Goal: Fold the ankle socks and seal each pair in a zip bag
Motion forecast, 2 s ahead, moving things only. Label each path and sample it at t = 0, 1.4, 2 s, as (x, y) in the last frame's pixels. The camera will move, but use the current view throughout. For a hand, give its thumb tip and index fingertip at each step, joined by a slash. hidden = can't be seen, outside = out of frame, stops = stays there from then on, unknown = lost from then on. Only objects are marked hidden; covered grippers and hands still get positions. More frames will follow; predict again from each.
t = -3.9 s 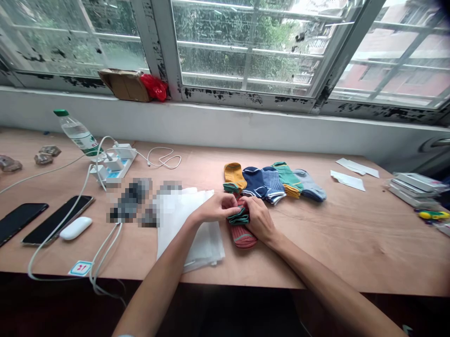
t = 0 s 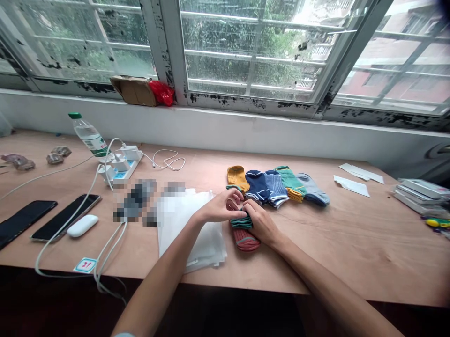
stack of red ankle socks with green cuffs: (244, 227) (245, 216) (256, 199)
frosted white zip bag: (195, 231) (197, 229) (224, 209)
left hand: (246, 217)/(245, 203) (211, 206)/(209, 215) (239, 198)/(236, 207)
right hand: (243, 216)/(239, 213) (251, 201)/(245, 202) (256, 203)/(251, 190)

